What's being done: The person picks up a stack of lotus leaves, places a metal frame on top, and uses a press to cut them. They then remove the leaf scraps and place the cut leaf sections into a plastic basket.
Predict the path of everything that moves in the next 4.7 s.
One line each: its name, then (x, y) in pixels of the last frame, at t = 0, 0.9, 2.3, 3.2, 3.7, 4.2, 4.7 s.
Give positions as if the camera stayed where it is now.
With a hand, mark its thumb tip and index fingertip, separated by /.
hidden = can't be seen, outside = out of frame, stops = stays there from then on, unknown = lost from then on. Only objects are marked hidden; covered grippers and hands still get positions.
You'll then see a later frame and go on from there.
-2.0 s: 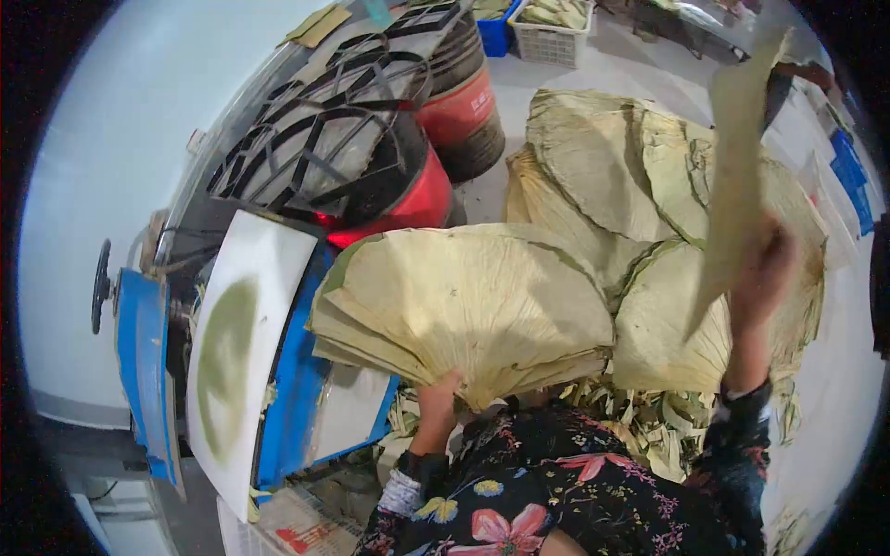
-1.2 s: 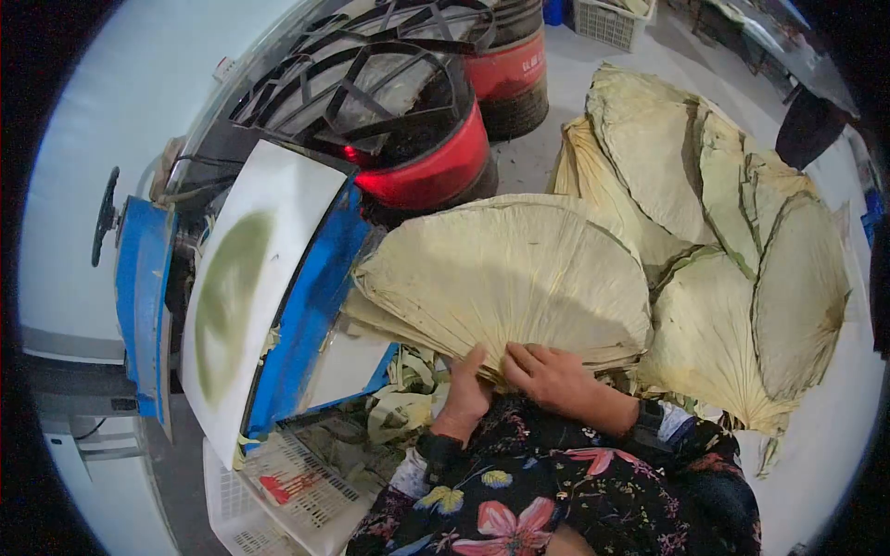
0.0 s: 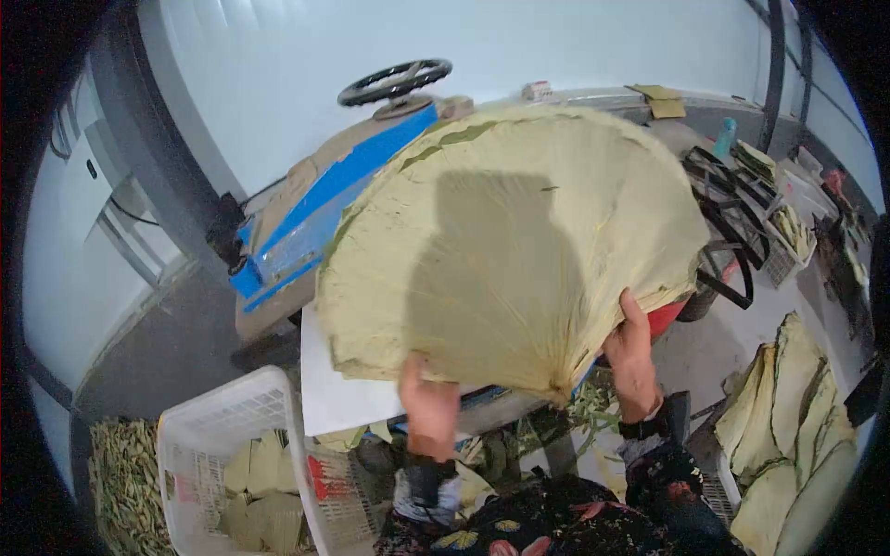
stack of dried lotus leaves: (508, 250) (506, 249) (462, 300) (487, 295) (474, 284) (437, 301) (451, 292)
fan-shaped black metal cutting frame: (723, 229) (723, 229) (723, 229) (682, 214) (688, 235) (515, 231) (556, 205)
left hand: (411, 354)/(421, 331) (403, 346)/(386, 329) (367, 334)/(347, 313) (481, 374)/(471, 343) (494, 368)/(487, 333) (491, 369)/(483, 335) (489, 351)/(477, 333)
right hand: (625, 294)/(610, 274) (599, 241)/(588, 226) (565, 275)/(575, 265) (716, 204)/(721, 203) (725, 199)/(726, 196) (588, 243)/(570, 235) (610, 229)/(600, 217)

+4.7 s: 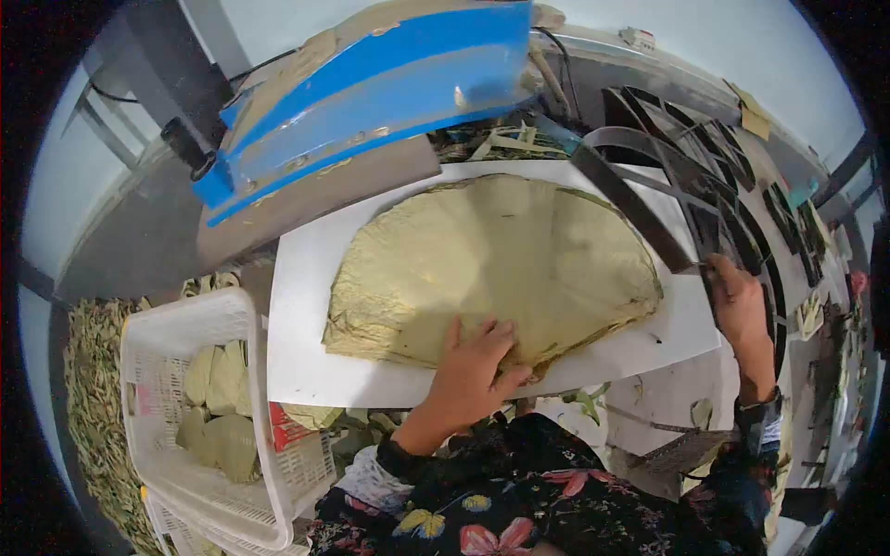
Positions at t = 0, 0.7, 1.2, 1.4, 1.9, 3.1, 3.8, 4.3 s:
stack of dried lotus leaves: (494, 271) (524, 266) (469, 283) (449, 290) (436, 291) (529, 267) (454, 297) (440, 314)
fan-shaped black metal cutting frame: (674, 215) (716, 223) (591, 263) (465, 306) (424, 290) (547, 245) (425, 312) (386, 360)
left hand: (523, 373)/(512, 336) (519, 362)/(510, 333) (532, 384)/(515, 336) (533, 382)/(513, 336) (532, 383)/(509, 345) (516, 386)/(512, 341) (473, 411)/(466, 388) (484, 411)/(489, 393)
right hand: (715, 276)/(712, 256) (751, 289)/(749, 273) (669, 308)/(657, 295) (574, 309)/(554, 296) (524, 315)/(504, 297) (520, 313)/(507, 300) (496, 375)/(493, 353) (492, 369)/(492, 356)

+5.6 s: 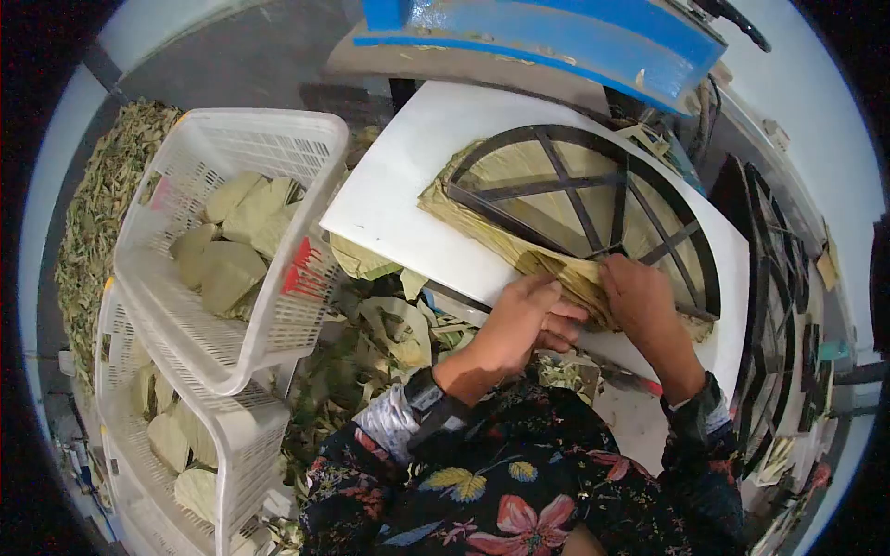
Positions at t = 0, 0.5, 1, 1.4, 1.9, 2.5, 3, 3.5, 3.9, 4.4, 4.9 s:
left hand: (558, 280)/(563, 282) (569, 268)/(574, 279) (549, 315)/(545, 306) (553, 299)/(552, 290) (563, 338)/(571, 321) (568, 304)/(574, 305) (588, 291)/(590, 303) (564, 318)/(567, 289) (540, 334)/(552, 295) (562, 317)/(571, 306) (584, 293)/(594, 301)
right hand: (606, 271)/(613, 272) (605, 261)/(610, 261) (599, 288)/(601, 280) (595, 319)/(603, 279) (596, 321)/(607, 291) (609, 284)/(614, 280) (611, 283)/(612, 274) (593, 295)/(601, 285) (588, 313)/(602, 291) (599, 290)/(613, 280) (602, 294)/(612, 285)

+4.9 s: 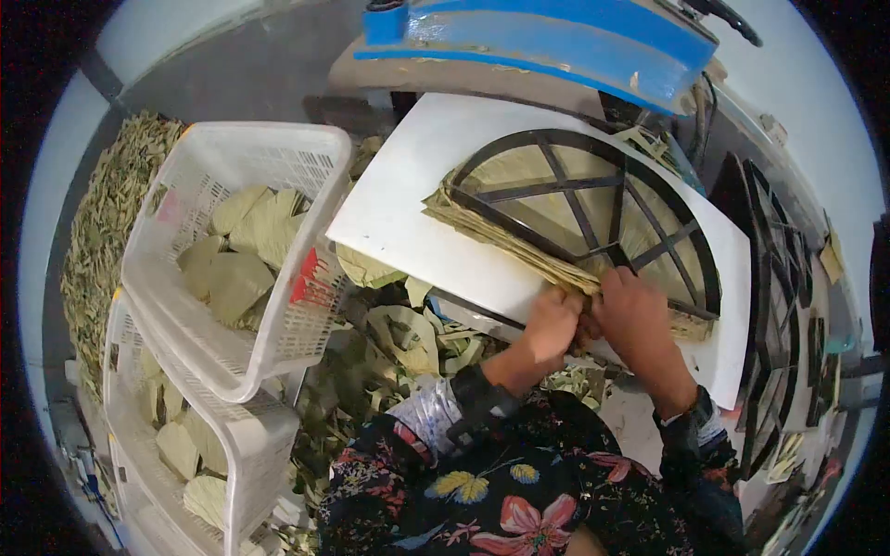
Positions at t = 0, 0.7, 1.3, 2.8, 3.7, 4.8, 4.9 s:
stack of dried lotus leaves: (577, 227) (577, 229) (576, 226) (637, 255) (665, 274) (669, 264) (664, 261)
fan-shaped black metal cutting frame: (595, 211) (593, 215) (591, 210) (571, 216) (561, 204) (564, 210) (564, 213)
left hand: (583, 296)/(593, 303) (565, 293)/(577, 300) (574, 292)/(586, 295) (641, 335)/(657, 295) (650, 306)/(662, 292) (654, 308)/(673, 288) (657, 307)/(682, 286)
right hand: (601, 297)/(611, 287) (613, 290)/(620, 277) (593, 281)/(602, 272) (633, 378)/(650, 361) (658, 367)/(670, 350) (664, 361)/(670, 343) (664, 361)/(671, 343)

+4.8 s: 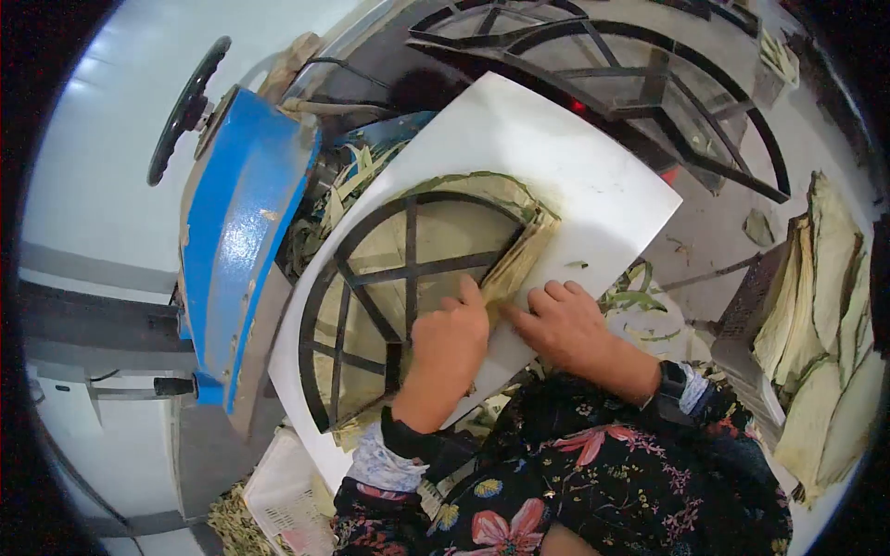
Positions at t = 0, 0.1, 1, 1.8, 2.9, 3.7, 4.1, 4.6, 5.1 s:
stack of dried lotus leaves: (424, 285) (420, 289) (394, 323) (454, 292) (459, 263) stops
fan-shaped black metal cutting frame: (396, 289) (398, 290) (441, 273) stops
blue press swing arm: (239, 243) (239, 243) (256, 243) (280, 292) (314, 285) (304, 290) (313, 283) (313, 287) (337, 271)
left hand: (466, 320)/(456, 283) (467, 316)/(457, 273) (158, 373)/(156, 374) (190, 482)/(189, 451) (187, 448)/(185, 430) (195, 450)/(194, 428) (191, 468)/(196, 435) (199, 480)/(203, 431) (251, 465)/(242, 419)
right hand: (532, 330)/(516, 312) (532, 331)/(515, 313) (464, 401)/(441, 381) (461, 414)/(434, 386) (234, 459)/(254, 465) (249, 453)/(272, 468) (248, 422)/(275, 442) (277, 293)/(328, 335) (407, 163)/(431, 216)

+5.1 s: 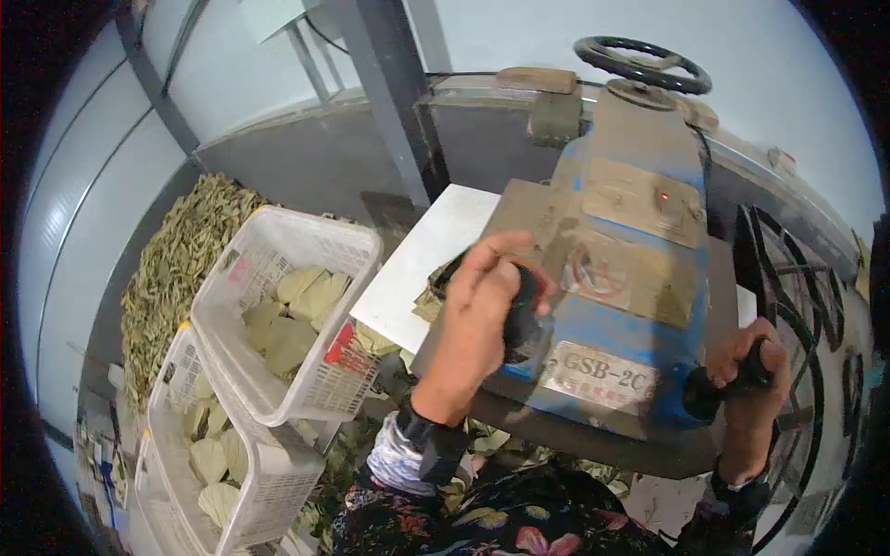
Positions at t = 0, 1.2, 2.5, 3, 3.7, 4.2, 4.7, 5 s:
stack of dried lotus leaves: (438, 292) (438, 292) (438, 292) (438, 292) (438, 292) (595, 359) (594, 352) (586, 344)
fan-shaped black metal cutting frame: (448, 275) (448, 275) (448, 275) (576, 285) (580, 316) (814, 427) (787, 413) (787, 413)
blue press swing arm: (619, 264) (522, 217) (525, 146) stops
left hand: (513, 269)/(530, 240) (444, 281)/(415, 214) (375, 522)/(373, 501) (528, 290)/(550, 272) (540, 444)/(577, 435) (581, 432)/(610, 405) (595, 420)/(615, 403) (592, 418)/(614, 397)
right hand: (776, 339)/(745, 351) (679, 331)/(716, 314) (525, 421)/(516, 398) (609, 308)/(618, 297) (641, 360)/(654, 352) (818, 480)/(819, 484) (808, 504)/(815, 494) unknown

